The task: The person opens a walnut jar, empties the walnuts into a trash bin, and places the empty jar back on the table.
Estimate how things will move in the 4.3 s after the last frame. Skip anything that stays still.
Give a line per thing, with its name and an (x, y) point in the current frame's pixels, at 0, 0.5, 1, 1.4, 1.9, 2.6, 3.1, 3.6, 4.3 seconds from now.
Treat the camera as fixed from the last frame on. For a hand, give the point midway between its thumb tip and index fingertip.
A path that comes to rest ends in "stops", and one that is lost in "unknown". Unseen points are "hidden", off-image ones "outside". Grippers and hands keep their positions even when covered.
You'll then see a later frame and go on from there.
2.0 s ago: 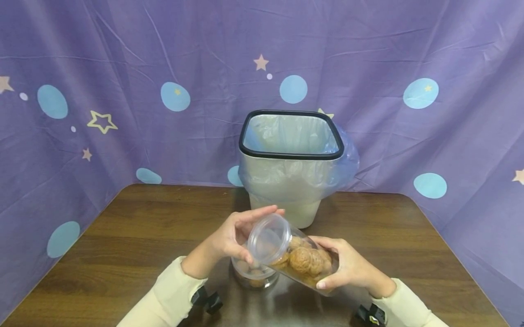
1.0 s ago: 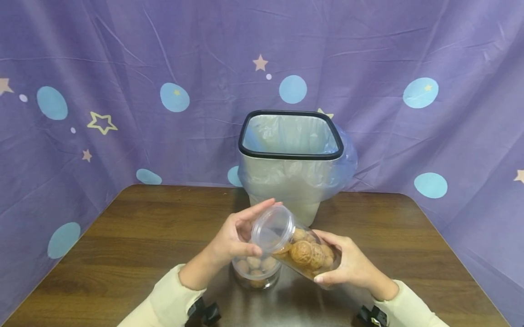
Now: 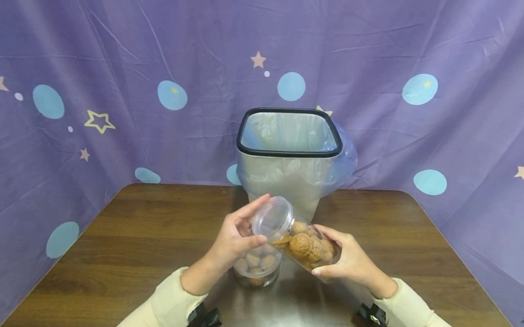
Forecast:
tall clear plastic jar of walnuts: (303, 243) (303, 241) (307, 238) (314, 232) (325, 225) (341, 216) (346, 211) (346, 210) (355, 199)
round clear plastic jar lid: (272, 219) (269, 217) (265, 217) (261, 218) (262, 223) (281, 245) (296, 262) (309, 286) (310, 293)
left hand: (261, 216) (259, 214) (255, 214) (251, 216) (253, 222) (272, 242) (286, 257) (301, 281) (304, 288)
right hand: (306, 249) (307, 249) (312, 245) (319, 241) (330, 235) (346, 226) (352, 222) (351, 221) (359, 211)

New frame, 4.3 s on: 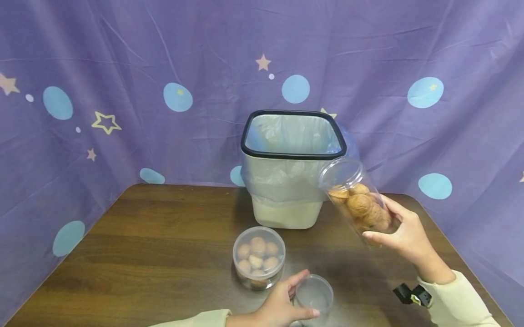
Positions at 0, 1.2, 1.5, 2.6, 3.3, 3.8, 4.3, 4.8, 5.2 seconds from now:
tall clear plastic jar of walnuts: (359, 202) (375, 172) (374, 169) (376, 160) (374, 150) (367, 140) (361, 133) (357, 119) (356, 117)
left hand: (307, 291) (308, 297) (307, 294) (273, 216) (242, 156) (242, 135) (247, 128) (251, 128) (251, 127)
right hand: (363, 214) (376, 183) (375, 178) (375, 168) (376, 160) (371, 151) (366, 144) (363, 131) (361, 128)

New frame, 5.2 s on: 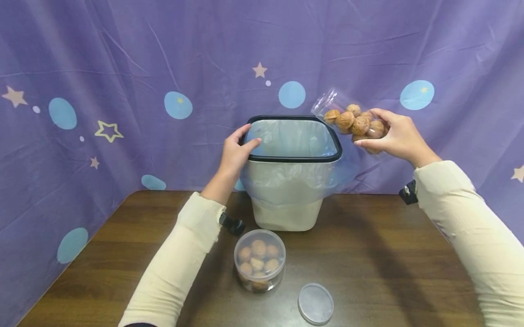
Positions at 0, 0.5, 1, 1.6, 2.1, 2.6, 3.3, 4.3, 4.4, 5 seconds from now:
tall clear plastic jar of walnuts: (350, 120) (352, 116) (346, 115) (343, 115) (335, 117) (331, 116) (328, 117) stops
right hand: (355, 130) (359, 126) (353, 125) (351, 122) (344, 124) (341, 122) (339, 120) stops

